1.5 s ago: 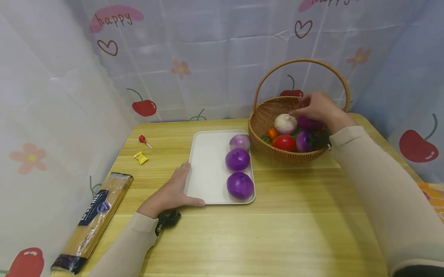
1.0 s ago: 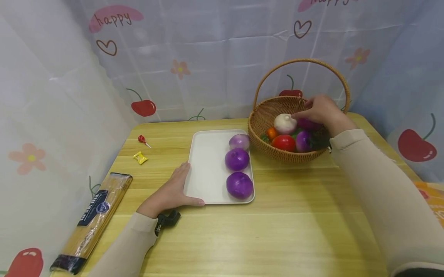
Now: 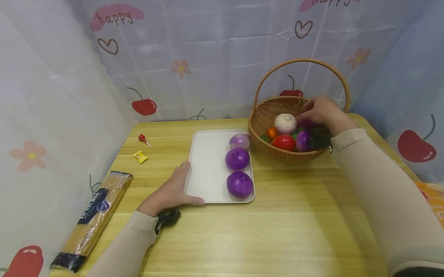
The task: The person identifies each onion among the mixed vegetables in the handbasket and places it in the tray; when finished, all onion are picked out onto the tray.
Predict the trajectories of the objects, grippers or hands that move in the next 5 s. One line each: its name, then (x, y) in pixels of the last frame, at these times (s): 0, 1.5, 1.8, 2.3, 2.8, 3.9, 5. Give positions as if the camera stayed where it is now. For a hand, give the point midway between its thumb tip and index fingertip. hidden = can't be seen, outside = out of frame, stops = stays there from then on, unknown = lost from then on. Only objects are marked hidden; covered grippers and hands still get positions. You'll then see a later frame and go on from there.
magenta onion: (310, 124) (283, 112) (257, 124) (212, 167) (206, 184) (208, 189) (209, 189)
right hand: (302, 113) (275, 109) (250, 124) (206, 167) (200, 186) (203, 180) (264, 120)

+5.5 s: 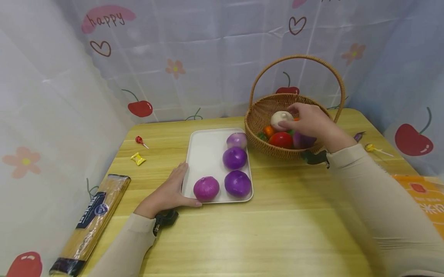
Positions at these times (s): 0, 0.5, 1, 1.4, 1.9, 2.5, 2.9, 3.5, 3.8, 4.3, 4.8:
purple onion: (303, 139) (303, 139) (304, 139) (302, 138) (303, 138) (304, 137) (302, 136) (302, 131) (302, 129) (300, 123) (290, 121)
right hand: (284, 116) (295, 120) (296, 130) (295, 133) (297, 134) (298, 132) (297, 130) (299, 124) (299, 121) (296, 116) (286, 114)

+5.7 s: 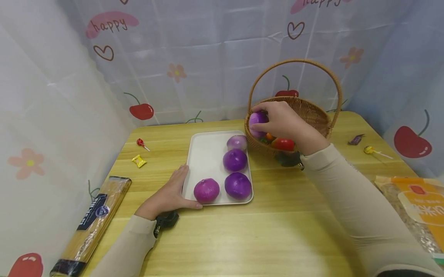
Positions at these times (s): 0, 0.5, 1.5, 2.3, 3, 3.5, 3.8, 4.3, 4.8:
purple onion: (259, 125) (241, 124) (210, 158) (199, 165) stops
right hand: (255, 120) (236, 120) (203, 154) (202, 160) (206, 151) (210, 138) (218, 129) (245, 116) (271, 110)

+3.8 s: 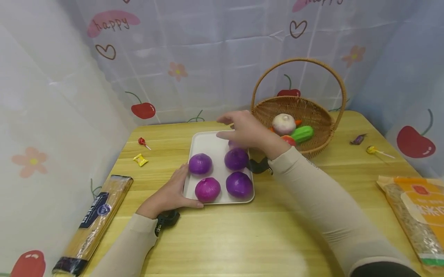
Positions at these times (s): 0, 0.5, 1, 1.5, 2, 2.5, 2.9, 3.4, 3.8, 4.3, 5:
right hand: (219, 128) (247, 116) (273, 109) (285, 108) (283, 110) (282, 113) (282, 117) (282, 120) (283, 121) stops

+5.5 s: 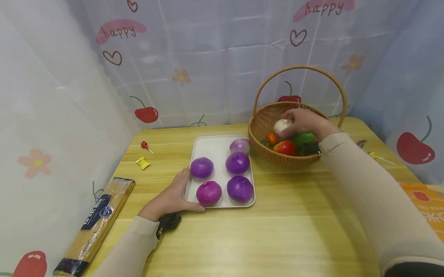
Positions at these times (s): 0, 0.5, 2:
whitish onion: (284, 129) (283, 127) (212, 140)
right hand: (282, 127) (280, 125) (210, 137)

